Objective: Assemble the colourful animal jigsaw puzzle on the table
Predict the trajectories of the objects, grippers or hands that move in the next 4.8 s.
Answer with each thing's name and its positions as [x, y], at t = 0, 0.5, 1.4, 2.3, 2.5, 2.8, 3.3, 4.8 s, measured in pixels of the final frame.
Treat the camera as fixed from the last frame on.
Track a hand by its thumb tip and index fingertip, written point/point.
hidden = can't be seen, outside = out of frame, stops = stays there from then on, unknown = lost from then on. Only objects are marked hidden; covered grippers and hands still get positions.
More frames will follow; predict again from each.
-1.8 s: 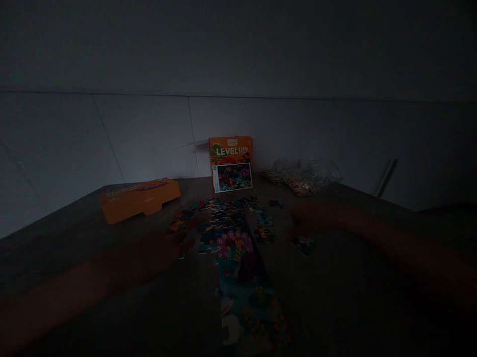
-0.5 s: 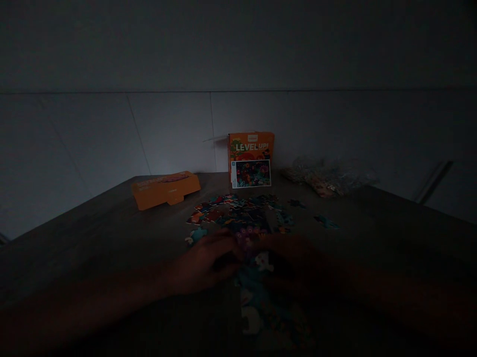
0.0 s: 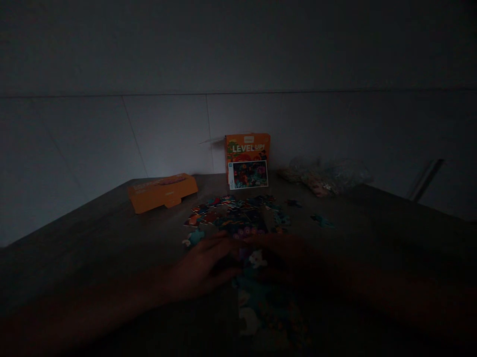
puzzle piece with white rabbit head: [256, 260] [254, 258] [241, 311] [230, 322] [230, 323] [230, 323] [234, 323] [236, 316]
left hand: [237, 270]/[246, 256] [236, 274]/[239, 258] outside/[229, 302] [225, 314]/[235, 312] [226, 312]/[230, 316] [226, 311]/[230, 318] [228, 315]/[243, 317] [231, 253]/[250, 241]
right hand: [259, 277]/[243, 244] [258, 279]/[242, 245] [281, 349]/[253, 312] outside/[245, 331] [282, 356]/[245, 331] [278, 342]/[248, 329] [281, 343]/[251, 325] outside/[261, 322]

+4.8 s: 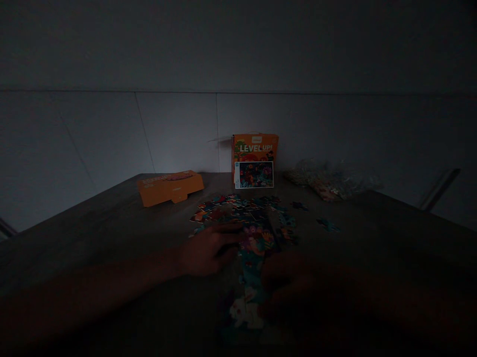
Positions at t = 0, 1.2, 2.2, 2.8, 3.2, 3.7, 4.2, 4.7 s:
teal puzzle piece with white patch: [196, 232] [196, 232] [196, 232] [196, 232] [205, 241] [206, 244] [213, 251] [213, 259]
left hand: [236, 250]/[255, 240] [226, 243]/[254, 240] [208, 205]/[211, 203] [205, 215]/[202, 220] [213, 226]/[217, 224] [195, 254]/[197, 253] [203, 256]/[206, 245] [199, 266]/[213, 253]
right hand: [290, 355]/[264, 318] [277, 322]/[270, 310] [273, 286]/[273, 287] stops

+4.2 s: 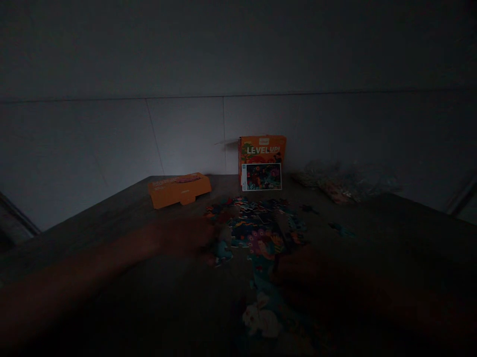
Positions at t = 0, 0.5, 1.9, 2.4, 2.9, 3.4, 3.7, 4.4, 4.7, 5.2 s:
teal puzzle piece with white patch: [222, 254] [223, 263] [247, 274] [237, 288] [242, 284] [244, 281] [242, 279] stops
left hand: [211, 259]/[215, 247] [208, 268]/[221, 256] [236, 267]/[235, 270] [235, 268]/[253, 284] [234, 297]/[250, 276] [238, 293]/[247, 273] [237, 286]/[248, 272] [242, 265]/[246, 270] stops
right hand: [284, 292]/[284, 295] [283, 290]/[284, 293] [282, 291]/[280, 294] [283, 291]/[281, 294] [282, 291]/[282, 293] [283, 293]/[275, 290] [294, 342]/[258, 303] [296, 343]/[257, 303] [294, 340]/[258, 304] [292, 332]/[260, 303]

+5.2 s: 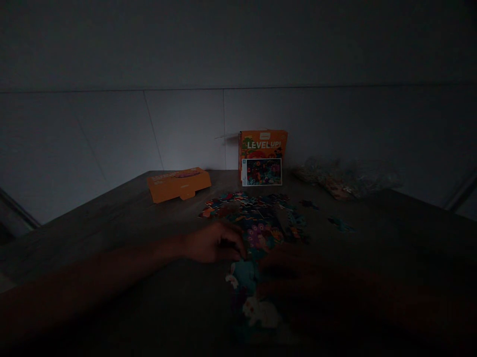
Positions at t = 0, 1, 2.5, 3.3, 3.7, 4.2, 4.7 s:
left hand: [242, 260]/[245, 264] [242, 260]/[246, 264] [244, 258]/[245, 264] [242, 257]/[245, 264] [243, 257]/[245, 264] [242, 258]/[246, 264] [240, 271]/[246, 265]

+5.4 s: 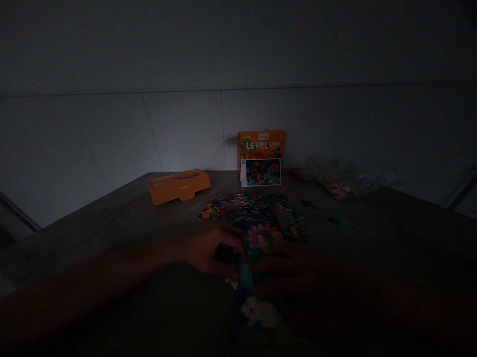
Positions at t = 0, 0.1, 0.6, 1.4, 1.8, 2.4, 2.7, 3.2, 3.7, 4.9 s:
teal and orange puzzle piece: [296, 232] [296, 232] [296, 232] [293, 231] [272, 240] [271, 238] [268, 238] [267, 243] stops
left hand: [239, 283]/[246, 267] [240, 283]/[245, 267] [241, 282]/[244, 265] [241, 292]/[274, 256] [241, 288]/[273, 256] [228, 233]/[248, 233] [241, 268]/[266, 251] [242, 281]/[270, 258] [241, 282]/[267, 261] [241, 281]/[267, 265]
right hand: [291, 326]/[254, 295] [291, 324]/[255, 295] [292, 325]/[256, 296] [295, 225]/[298, 225] [284, 245]/[274, 237] [284, 246]/[275, 234] [287, 243]/[274, 234] [288, 245]/[273, 236] [286, 242]/[271, 234] [285, 235]/[279, 233]

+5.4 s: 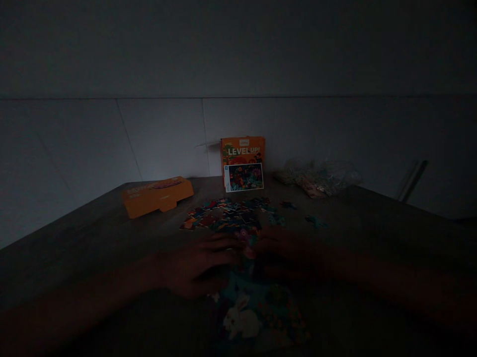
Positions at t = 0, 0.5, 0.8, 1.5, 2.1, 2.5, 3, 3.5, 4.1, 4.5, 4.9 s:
teal and orange puzzle piece: [250, 252] [243, 259] [241, 258] [240, 259] [239, 258] [244, 259] [252, 252] [251, 253] [251, 249] [258, 246] [254, 247]
left hand: [225, 287]/[247, 270] [226, 286]/[247, 271] [225, 286]/[247, 269] [225, 286]/[249, 262] [226, 286]/[246, 268] [225, 287]/[248, 269] [220, 278]/[246, 263] [221, 277]/[250, 262] [225, 282]/[248, 269] [224, 284]/[252, 249] [226, 284]/[255, 257]
right hand: [266, 271]/[255, 255] [262, 286]/[248, 275] [263, 285]/[248, 271] [261, 283]/[244, 266] [261, 282]/[244, 266] [261, 282]/[244, 267] [265, 275]/[255, 270] [286, 210]/[287, 210] [268, 252]/[261, 240] [269, 259]/[261, 243] [267, 259]/[259, 245]

